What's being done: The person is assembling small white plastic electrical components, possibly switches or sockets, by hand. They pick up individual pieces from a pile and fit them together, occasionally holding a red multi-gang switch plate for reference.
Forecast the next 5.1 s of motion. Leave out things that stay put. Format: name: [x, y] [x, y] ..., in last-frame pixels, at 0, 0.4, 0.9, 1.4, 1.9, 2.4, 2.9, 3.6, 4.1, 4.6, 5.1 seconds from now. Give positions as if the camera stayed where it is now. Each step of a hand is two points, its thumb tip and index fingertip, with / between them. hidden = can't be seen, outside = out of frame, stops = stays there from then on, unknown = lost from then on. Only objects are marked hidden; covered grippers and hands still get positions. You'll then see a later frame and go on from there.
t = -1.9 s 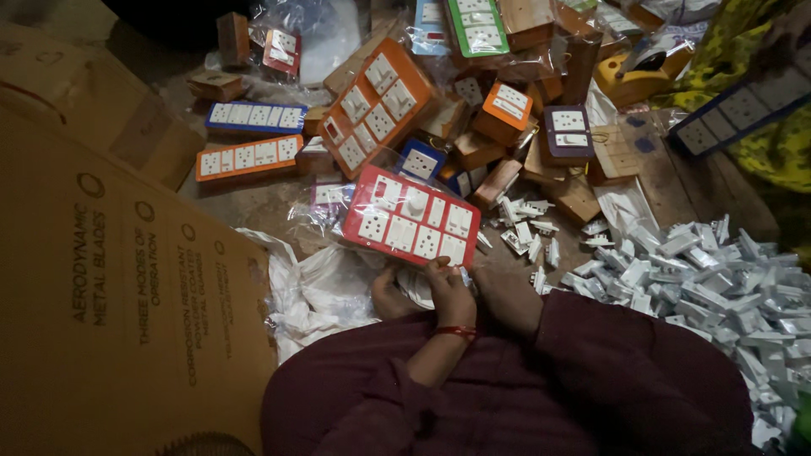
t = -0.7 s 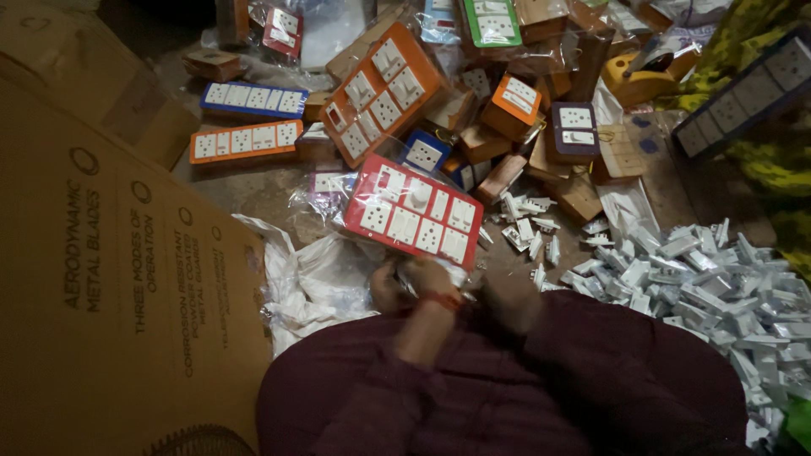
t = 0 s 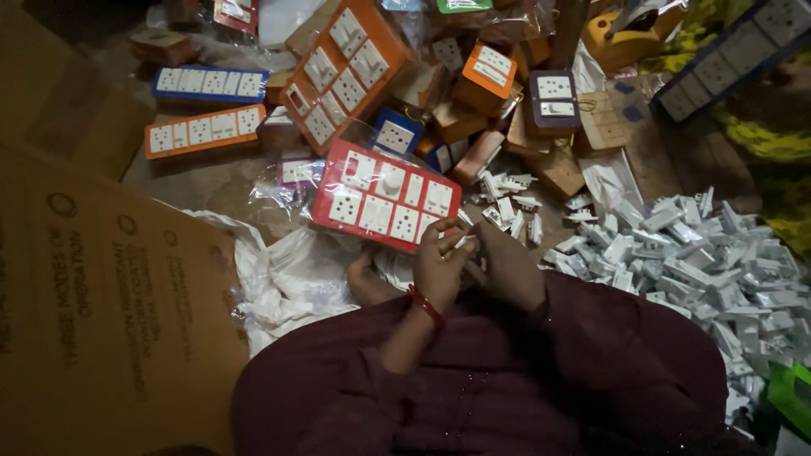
small white plastic switch: [463, 239] [469, 239] [482, 237] [485, 236] [487, 236] [489, 235] [491, 233] [481, 235] [487, 236] [479, 229] [482, 237]
left hand: [471, 244]/[456, 221] [475, 245]/[462, 226] [481, 248]/[471, 213] [475, 254]/[468, 210] [480, 253]/[472, 209] [481, 251]/[475, 209] [486, 249]/[481, 208] [482, 249]/[476, 216] [486, 250]/[470, 211] [486, 244]/[464, 215] [483, 250]/[468, 204]
right hand: [463, 261]/[470, 232] [471, 251]/[481, 237] [474, 247]/[486, 227] [482, 247]/[483, 230] [487, 247]/[491, 236] [486, 245]/[491, 240] [498, 235]/[500, 235] [487, 247]/[506, 247] [488, 246]/[498, 240] [489, 247]/[502, 251] [483, 253]/[488, 228]

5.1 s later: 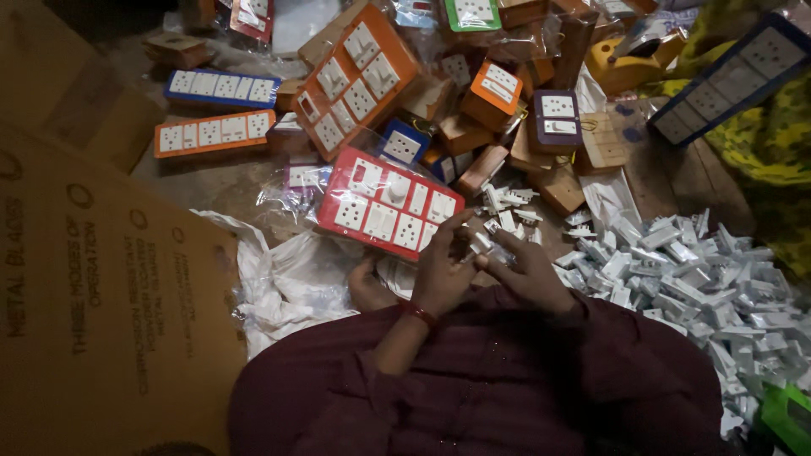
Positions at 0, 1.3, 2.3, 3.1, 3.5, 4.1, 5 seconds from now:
small white plastic switch: [483, 243] [491, 245] [558, 204] hidden hidden hidden hidden
left hand: [483, 256]/[470, 210] [477, 251]/[476, 226] [420, 234]/[407, 217] [288, 228]/[254, 211] [292, 218]/[269, 197] [326, 218]/[299, 194] [384, 205]/[376, 193]
right hand: [483, 259]/[489, 234] [499, 240]/[503, 237] [584, 201]/[582, 206] [546, 199]/[554, 193] [539, 252]/[551, 241] [528, 268]/[544, 262] [486, 206]/[485, 194]

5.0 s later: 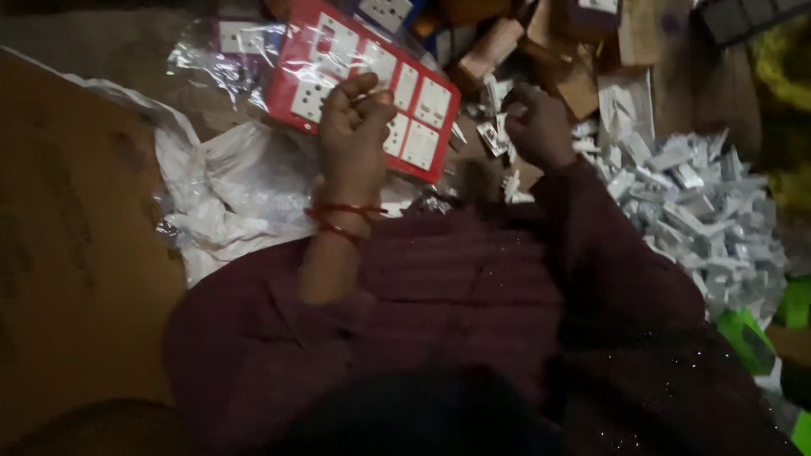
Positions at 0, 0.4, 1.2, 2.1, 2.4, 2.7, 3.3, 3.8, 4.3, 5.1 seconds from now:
small white plastic switch: hidden hidden [474, 129] [448, 170] [458, 170] [466, 177] [465, 163] [459, 161] [485, 158] [497, 164]
left hand: [390, 98]/[379, 79] [403, 92]/[394, 74] [463, 127]/[446, 96] [445, 143]/[459, 150] [446, 150]/[466, 149] [463, 159]/[474, 159] [474, 168]/[464, 147] [454, 158]/[449, 142] [483, 177]/[477, 108] [492, 179]/[487, 114]
right hand: [508, 114]/[509, 97] [437, 65]/[427, 46] [489, 134]/[485, 119] [504, 198]/[496, 154] [497, 183]/[489, 163] [462, 217]/[490, 155] [465, 210]/[488, 167] [464, 203]/[483, 177] [486, 204]/[513, 140] [501, 188]/[523, 175]

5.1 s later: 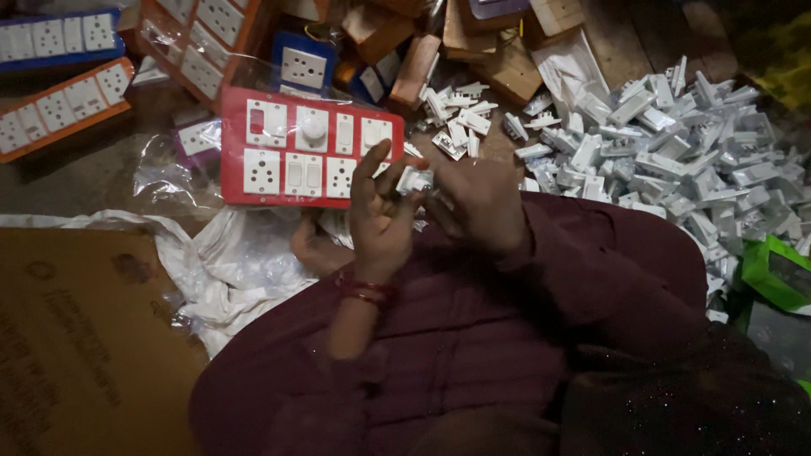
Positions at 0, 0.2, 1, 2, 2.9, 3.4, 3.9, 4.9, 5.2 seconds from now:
small white plastic switch: [414, 181] [395, 173] [396, 179] [380, 168] [413, 179] [353, 165] [386, 169] [395, 181] [396, 185]
small white plastic switch: hidden hidden hidden [467, 165] [455, 165] [436, 220] [437, 186] hidden hidden
left hand: [419, 194]/[386, 143] [396, 184]/[352, 144] [405, 185]/[354, 148] [385, 168]/[330, 137] [425, 195]/[379, 139] [352, 163]/[322, 145] [376, 172]/[345, 135] [373, 179]/[357, 137] [374, 181]/[368, 140]
right hand: [427, 200]/[439, 182] [422, 204]/[440, 198] [421, 200]/[428, 177] [441, 178]/[447, 169] [431, 186]/[437, 183] [428, 225]/[424, 211] [418, 200]/[416, 166] [428, 204]/[431, 190] [423, 207]/[429, 190]

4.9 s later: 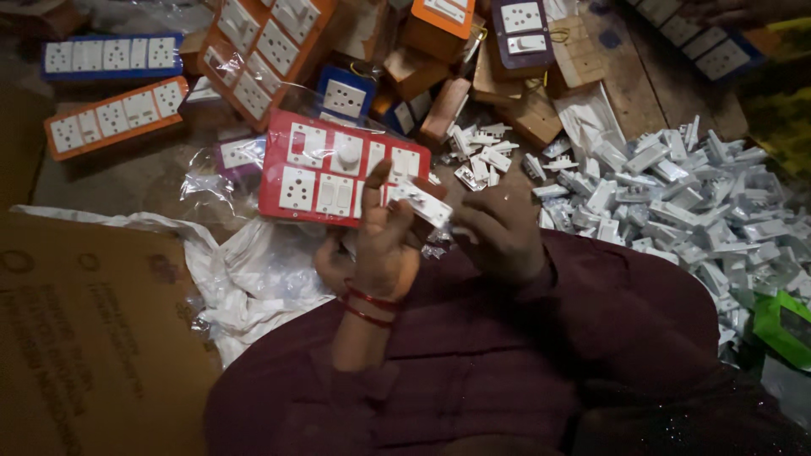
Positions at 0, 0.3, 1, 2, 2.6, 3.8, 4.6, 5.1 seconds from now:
small white plastic switch: hidden hidden [464, 219] hidden [392, 301] hidden hidden hidden
left hand: [404, 200]/[391, 160] [404, 202]/[400, 164] [422, 203]/[399, 174] [192, 209]/[178, 200] [175, 222]/[153, 205] [215, 188]/[234, 213] [247, 200]/[223, 186] [211, 214]/[201, 160]
right hand: [452, 228]/[457, 215] [448, 230]/[456, 215] [440, 223]/[445, 219] [517, 142]/[519, 124] [365, 303]/[346, 199] [494, 108]/[498, 104] [480, 158]/[488, 143] [496, 207]/[498, 199]

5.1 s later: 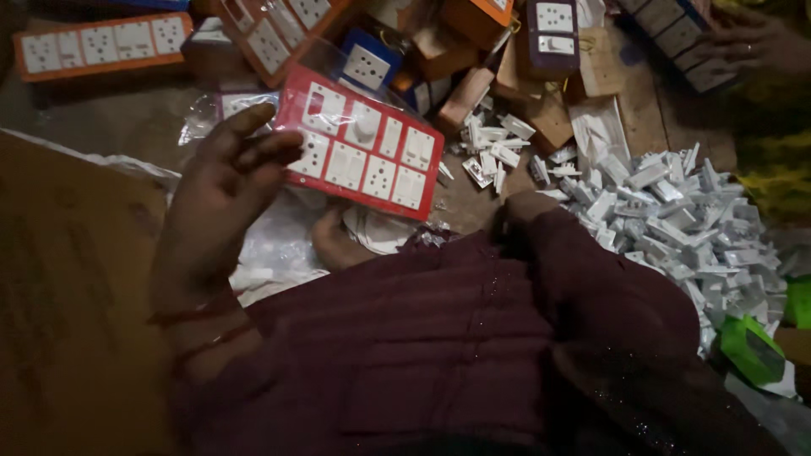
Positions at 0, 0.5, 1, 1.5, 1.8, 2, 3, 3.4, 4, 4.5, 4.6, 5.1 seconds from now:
small white plastic switch: hidden hidden [476, 189] [468, 209] [461, 210] [460, 203] hidden hidden hidden [485, 207] [485, 207] [474, 201]
small white plastic switch: hidden hidden hidden hidden [552, 231] [552, 177] hidden hidden hidden hidden hidden hidden
left hand: [262, 176]/[256, 114] [444, 214]/[421, 163] [484, 190]/[480, 178] [468, 185]/[474, 187] [467, 178]/[471, 191] [457, 182]/[470, 189] [464, 201]/[440, 180] [456, 200]/[432, 181] [461, 191]/[433, 171] [469, 188]/[464, 168] [479, 191]/[476, 171] [470, 192]/[466, 155]
right hand: [508, 219]/[511, 212] [500, 198]/[508, 192] [494, 196]/[500, 190] [499, 215]/[497, 180] [536, 256]/[597, 173] [535, 192]/[555, 148] [469, 228]/[474, 194] [472, 217]/[479, 204] [468, 220]/[477, 206] [471, 224]/[489, 190] [476, 221]/[489, 187] [465, 219]/[479, 175]

